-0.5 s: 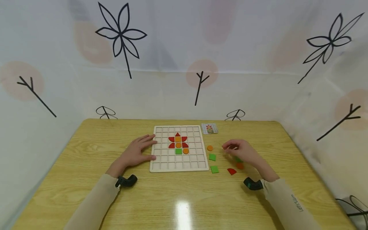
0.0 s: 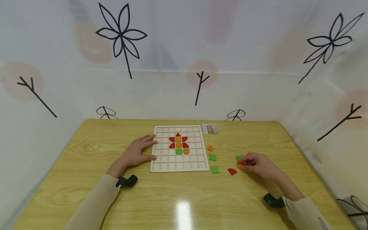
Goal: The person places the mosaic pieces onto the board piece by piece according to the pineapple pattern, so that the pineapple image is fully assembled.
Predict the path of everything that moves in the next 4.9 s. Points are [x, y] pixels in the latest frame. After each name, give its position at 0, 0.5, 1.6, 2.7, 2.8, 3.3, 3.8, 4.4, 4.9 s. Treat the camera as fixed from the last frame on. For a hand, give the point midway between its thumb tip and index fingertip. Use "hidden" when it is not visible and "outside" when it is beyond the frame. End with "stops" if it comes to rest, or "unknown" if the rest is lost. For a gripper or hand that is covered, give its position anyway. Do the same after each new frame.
orange circle piece: [240, 166] [240, 166] [242, 170] [236, 155] [230, 154] [206, 150] [183, 150] [174, 151] [172, 152]
right hand: [246, 166] [244, 166] [248, 170] [240, 155] [235, 154] [211, 151] [187, 151] [178, 153] [177, 154]

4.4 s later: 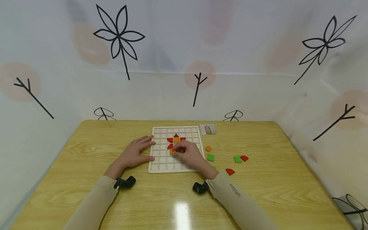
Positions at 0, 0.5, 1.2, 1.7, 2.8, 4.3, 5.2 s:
right hand: [177, 153] [175, 155] [175, 154] [176, 154] [214, 144] [213, 146] [212, 142]

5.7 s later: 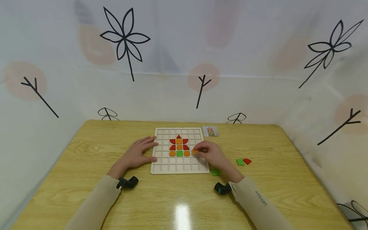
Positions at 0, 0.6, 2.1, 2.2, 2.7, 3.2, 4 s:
orange circle piece: [195, 151] [183, 158] [181, 160] stops
right hand: [199, 152] [188, 158] [186, 163] [186, 163] [186, 163] [185, 163] [212, 150]

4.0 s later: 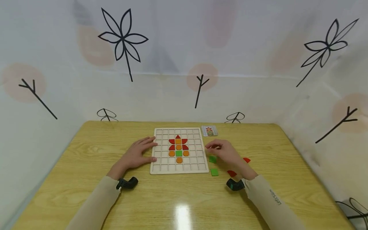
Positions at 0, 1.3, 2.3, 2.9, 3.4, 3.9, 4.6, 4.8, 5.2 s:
green square piece: [213, 159] [212, 159] [215, 152] [208, 151] [194, 157] [188, 159] stops
right hand: [211, 150] [216, 160] [220, 151] [214, 152] [199, 158] [193, 160] stops

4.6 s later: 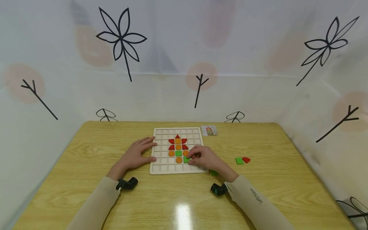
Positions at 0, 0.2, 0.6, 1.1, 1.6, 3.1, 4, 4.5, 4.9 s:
green square piece: [214, 173] [214, 173] [214, 173] [214, 173] [214, 171] [213, 157] [185, 156] [173, 157] [172, 159]
right hand: [192, 162] [192, 162] [193, 160] [207, 157] [217, 171] [218, 156] [191, 156] [179, 157] [178, 160]

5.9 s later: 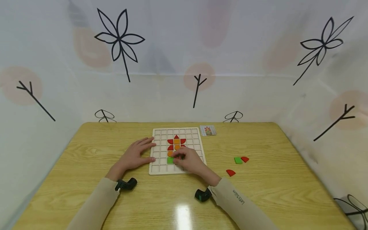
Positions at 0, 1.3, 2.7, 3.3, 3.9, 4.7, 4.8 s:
green square piece: [238, 160] hidden [238, 159] [240, 151] [228, 150] [192, 160] [189, 161]
right hand: [177, 160] [228, 147] [243, 159] [247, 149] [234, 151] [197, 161] [194, 162]

